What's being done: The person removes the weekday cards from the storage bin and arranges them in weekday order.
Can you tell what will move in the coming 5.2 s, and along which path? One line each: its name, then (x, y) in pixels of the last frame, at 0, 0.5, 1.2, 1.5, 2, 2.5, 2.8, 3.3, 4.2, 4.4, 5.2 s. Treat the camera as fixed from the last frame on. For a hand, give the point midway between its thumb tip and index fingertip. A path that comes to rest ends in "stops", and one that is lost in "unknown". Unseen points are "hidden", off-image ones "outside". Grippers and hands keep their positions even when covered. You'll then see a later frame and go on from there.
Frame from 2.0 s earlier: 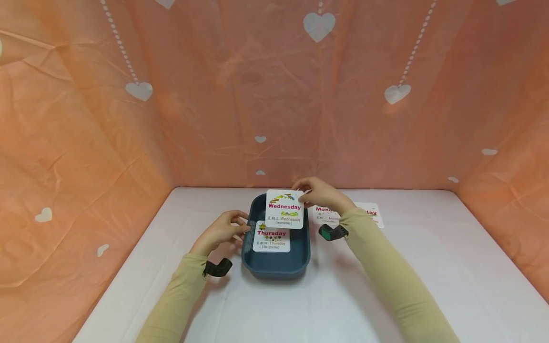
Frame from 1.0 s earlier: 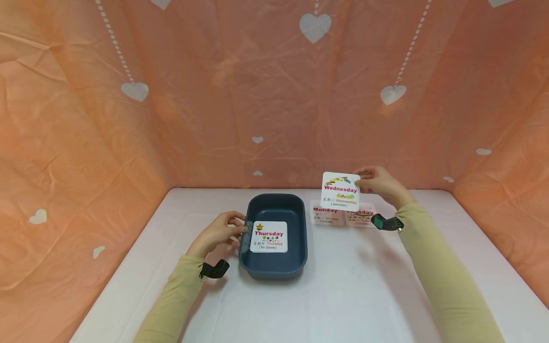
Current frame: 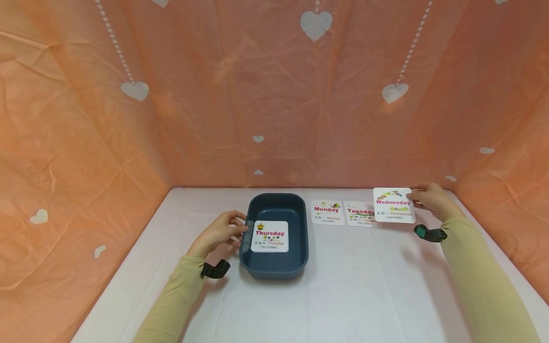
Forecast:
Wednesday flashcard: (395, 205) (400, 211) (401, 214) stops
right hand: (404, 191) (409, 197) (410, 205) (408, 208) (408, 210) (407, 211) (407, 211) (407, 212) (385, 191) (372, 186) (314, 186)

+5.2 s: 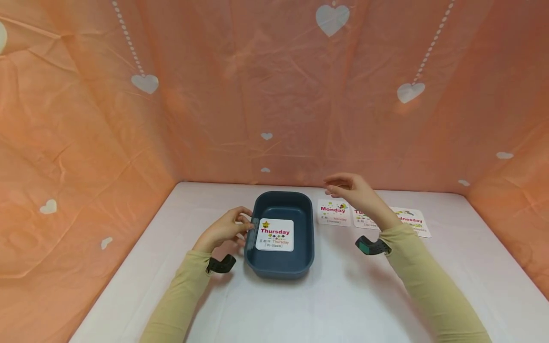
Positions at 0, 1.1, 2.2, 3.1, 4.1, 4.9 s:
right hand: (323, 186) (278, 201) (274, 213) (278, 220) stops

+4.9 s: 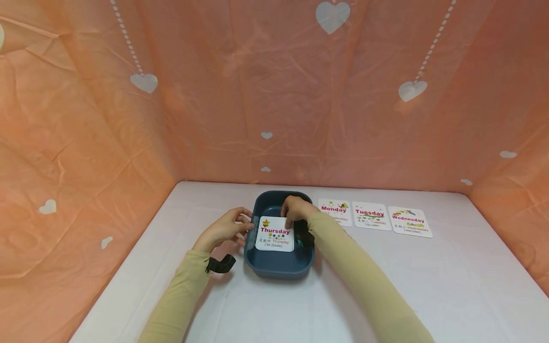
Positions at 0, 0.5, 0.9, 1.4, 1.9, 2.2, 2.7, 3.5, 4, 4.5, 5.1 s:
Thursday flashcard: (275, 233) (275, 231) (274, 228) (276, 224) (280, 219) (282, 214) (288, 209) (316, 208) (334, 221) (343, 238) (344, 244)
right hand: (281, 223) (281, 220) (281, 216) (282, 211) (290, 206) (294, 201) (300, 195) (328, 196) (345, 208) (353, 223) (352, 229)

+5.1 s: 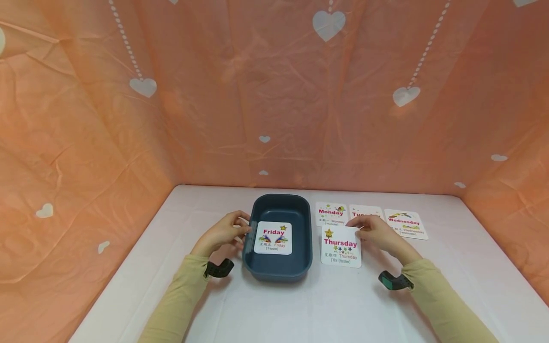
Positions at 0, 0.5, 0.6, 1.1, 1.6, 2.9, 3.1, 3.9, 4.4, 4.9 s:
right hand: (349, 231) (347, 236) (346, 236) (344, 237) (343, 237) (342, 236) (342, 236) (342, 236) (344, 233) (336, 216)

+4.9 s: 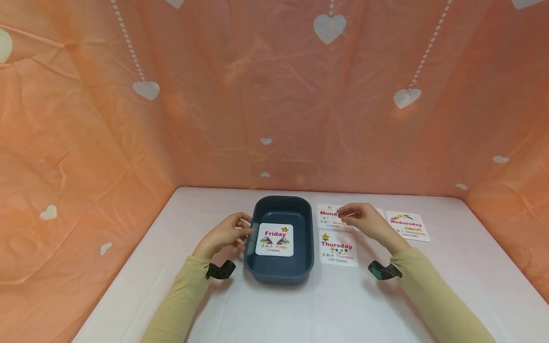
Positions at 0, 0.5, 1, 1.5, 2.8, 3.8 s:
right hand: (337, 217) (308, 204) (285, 206) (277, 210) (276, 223) (280, 228)

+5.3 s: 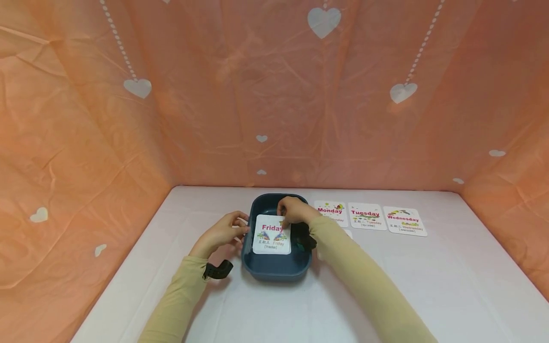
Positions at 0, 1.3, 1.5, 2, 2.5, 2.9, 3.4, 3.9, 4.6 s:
Friday flashcard: (272, 234) (300, 209) (309, 205) (337, 208) (364, 223) (378, 235) (381, 245) (379, 247) (377, 249)
right hand: (278, 223) (310, 195) (319, 192) (347, 194) (372, 209) (384, 221) (387, 231) (382, 236) (381, 239)

